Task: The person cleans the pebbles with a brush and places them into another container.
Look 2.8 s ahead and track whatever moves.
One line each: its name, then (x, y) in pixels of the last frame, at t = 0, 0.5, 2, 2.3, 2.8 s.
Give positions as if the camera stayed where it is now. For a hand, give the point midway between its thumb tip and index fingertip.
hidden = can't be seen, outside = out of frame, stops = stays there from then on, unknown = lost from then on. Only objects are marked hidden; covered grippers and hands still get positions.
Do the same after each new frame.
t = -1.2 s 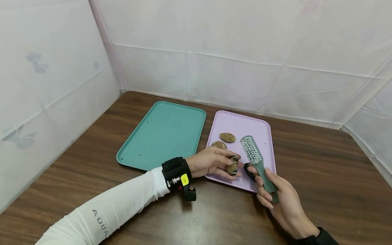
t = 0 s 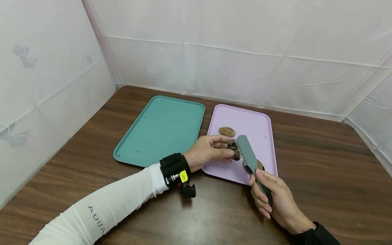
dark striped pebble: (234, 151) (236, 154) (231, 138) (231, 144) (228, 140)
left hand: (228, 148) (230, 149) (224, 135) (225, 142) (221, 137)

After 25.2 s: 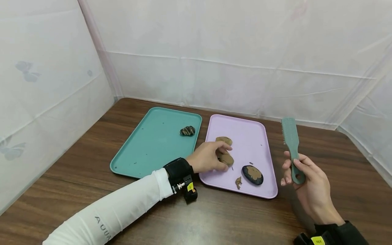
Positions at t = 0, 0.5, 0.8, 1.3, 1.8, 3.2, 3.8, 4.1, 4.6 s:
gray-green scrub brush: (293, 149) (295, 152) (289, 155) (270, 163) (261, 167) stops
brown mud-coated pebble: (226, 159) (230, 157) (235, 154) (235, 152) (236, 153) (230, 144) (233, 150) (231, 146) (234, 149)
left hand: (225, 161) (229, 157) (232, 153) (231, 149) (229, 152) (226, 144) (229, 149) (226, 142) (228, 147)
right hand: (286, 156) (288, 161) (285, 166) (267, 173) (258, 177) stops

